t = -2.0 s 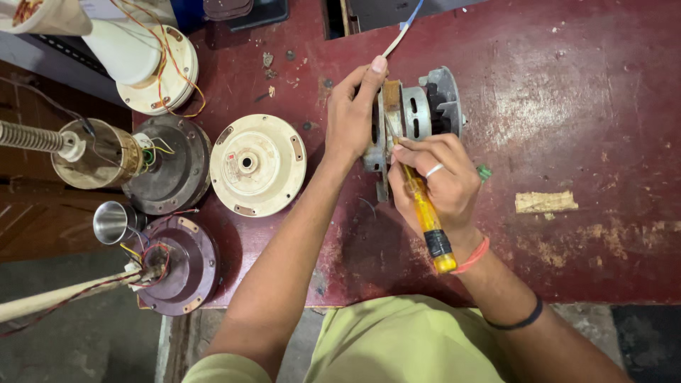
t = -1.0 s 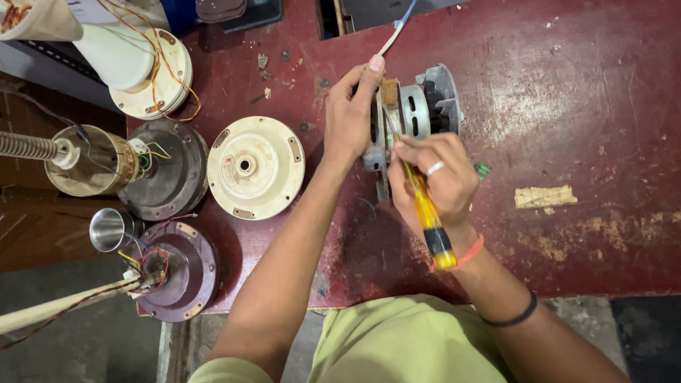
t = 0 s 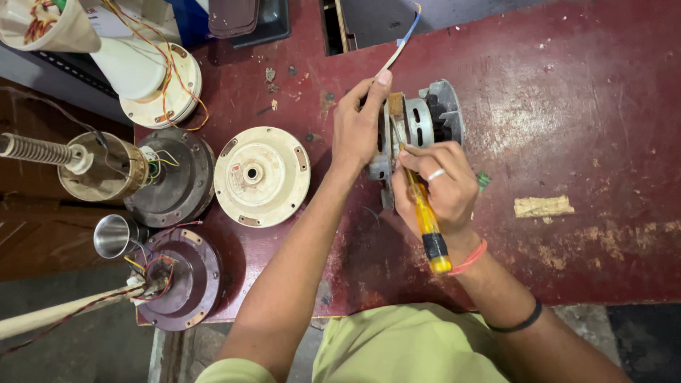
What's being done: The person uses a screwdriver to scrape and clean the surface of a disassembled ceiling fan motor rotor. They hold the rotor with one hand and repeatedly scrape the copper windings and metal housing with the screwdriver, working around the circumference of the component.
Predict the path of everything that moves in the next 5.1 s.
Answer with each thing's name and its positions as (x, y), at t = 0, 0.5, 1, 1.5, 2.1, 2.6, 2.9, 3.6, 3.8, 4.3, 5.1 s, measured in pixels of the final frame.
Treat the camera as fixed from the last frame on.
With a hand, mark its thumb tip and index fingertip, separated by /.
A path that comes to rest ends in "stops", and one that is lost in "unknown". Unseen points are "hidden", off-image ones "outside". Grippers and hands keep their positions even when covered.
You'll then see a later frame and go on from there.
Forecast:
yellow screwdriver with black tape: (419, 199) (427, 215) (427, 201) (428, 197) (429, 189) (428, 202) (431, 204) (428, 185) (430, 200) (431, 187) (428, 175)
right hand: (403, 173)/(408, 167) (405, 165)/(407, 158) (402, 164)/(405, 159) (408, 165)/(412, 159) (408, 153)/(409, 148) (405, 158)/(405, 150) (406, 158)/(406, 150) (409, 160)/(409, 152) (409, 155)/(412, 150) stops

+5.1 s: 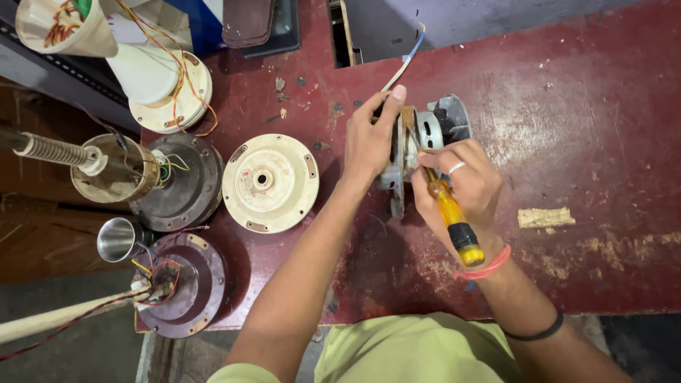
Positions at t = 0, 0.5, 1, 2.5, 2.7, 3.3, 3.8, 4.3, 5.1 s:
yellow screwdriver with black tape: (442, 196) (447, 212) (444, 213) (441, 206) (443, 214) (443, 242) (445, 244) (440, 240) (437, 183)
right hand: (423, 174)/(427, 166) (422, 174)/(426, 170) (422, 178)/(424, 174) (423, 181)/(426, 173) (423, 178)/(426, 174) (421, 198)/(425, 189) (427, 203)/(434, 200) (422, 197)/(429, 196) (414, 152)/(419, 150)

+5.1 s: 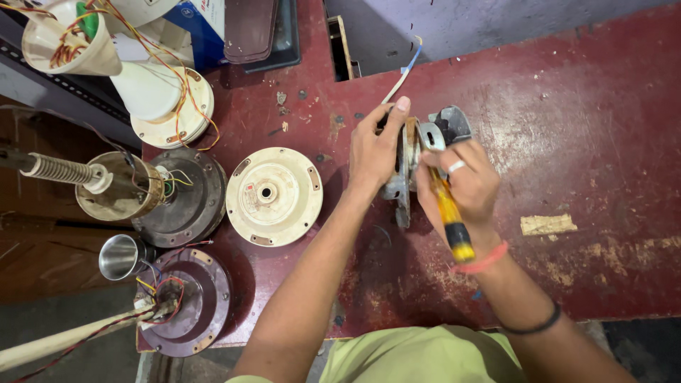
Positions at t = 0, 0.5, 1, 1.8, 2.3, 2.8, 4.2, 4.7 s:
yellow screwdriver with black tape: (443, 194) (450, 198) (442, 189) (453, 217) (448, 216) (439, 197) (410, 86) (401, 76)
rusty metal motor with gray impeller: (427, 159) (425, 159) (425, 159) (427, 158) (424, 160) (422, 157) (411, 179) (412, 188)
left hand: (404, 101)/(402, 111) (404, 102)/(401, 112) (403, 103)/(401, 112) (404, 102)/(403, 113) (403, 102)/(402, 114) (401, 101)/(402, 112) (385, 132)/(392, 142) (375, 131)/(375, 141)
right hand: (419, 164)/(425, 161) (427, 161)/(431, 164) (420, 160)/(426, 159) (427, 171)/(432, 174) (423, 176)/(429, 176) (420, 169)/(425, 167) (412, 115)/(396, 87) (396, 87)/(393, 74)

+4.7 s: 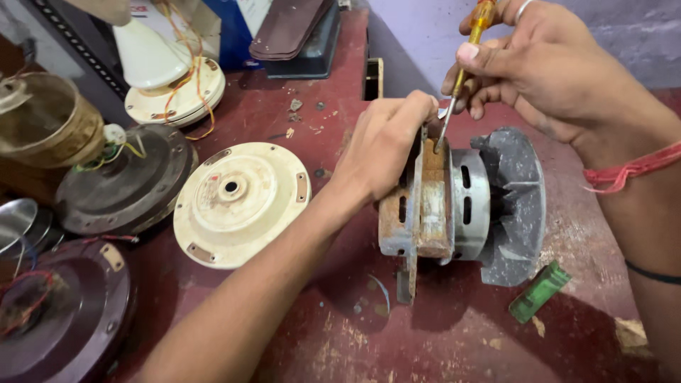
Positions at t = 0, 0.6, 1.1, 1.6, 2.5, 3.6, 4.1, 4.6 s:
yellow screwdriver with black tape: (476, 34) (474, 11) outside outside outside (497, 338) (511, 321) (561, 263)
left hand: (421, 99)/(415, 131) (416, 72)/(415, 126) (413, 85)/(415, 98) (413, 96)/(407, 106) (427, 113)/(442, 110) (421, 91)/(427, 122) (419, 94)/(417, 121) (417, 88)/(432, 123)
right hand: (465, 46)/(462, 34) (456, 45)/(465, 7) (471, 19)/outside (463, 30)/outside outside (449, 280)/(456, 255) (460, 264)/(477, 252) (466, 230)/(470, 218)

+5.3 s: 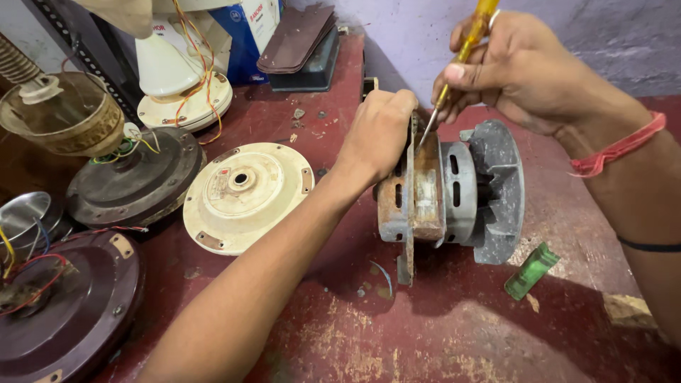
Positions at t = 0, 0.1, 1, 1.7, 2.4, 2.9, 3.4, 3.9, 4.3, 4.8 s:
yellow screwdriver with black tape: (471, 34) (468, 37) (452, 50) (455, 52) (454, 53) (449, 54) (454, 58) (444, 68) (489, 41) (483, 322)
left hand: (407, 108)/(406, 115) (408, 110)/(408, 114) (406, 110)/(406, 110) (410, 107)/(407, 107) (408, 108)/(407, 110) (406, 107)/(404, 111) (405, 99)/(404, 120) (409, 104)/(410, 121) (410, 95)/(427, 119) (425, 114)/(426, 117)
right hand: (453, 72)/(450, 72) (452, 67)/(452, 55) (430, 88)/(445, 73) (427, 94)/(438, 89) (423, 103)/(431, 100) (427, 103)/(431, 83) (423, 99)/(433, 80) (429, 102)/(430, 78) (465, 74)/(474, 53) (462, 287)/(469, 264)

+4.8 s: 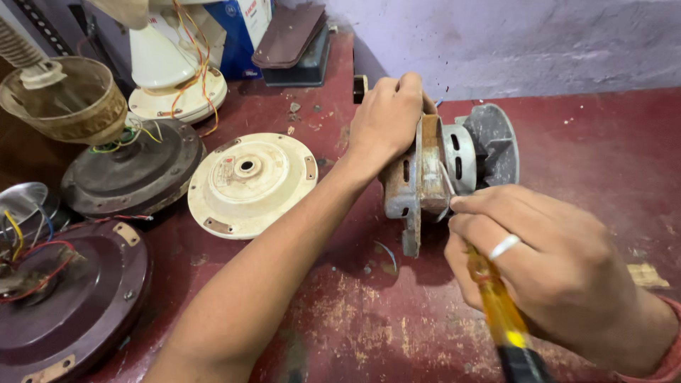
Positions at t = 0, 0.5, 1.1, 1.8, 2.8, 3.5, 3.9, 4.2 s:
yellow screwdriver with black tape: (486, 279) (468, 286) (463, 295) (472, 274) (466, 295) (469, 262) (465, 293) (464, 288)
left hand: (421, 104)/(420, 107) (420, 101)/(420, 110) (414, 90)/(428, 118) (409, 87)/(427, 119) stops
right hand: (466, 252)/(472, 229) (438, 248)/(445, 226) (426, 232)/(446, 230) (443, 230)/(457, 227) (441, 241)/(459, 241) (444, 234)/(458, 226) (439, 244)/(452, 236) (434, 237)/(447, 225)

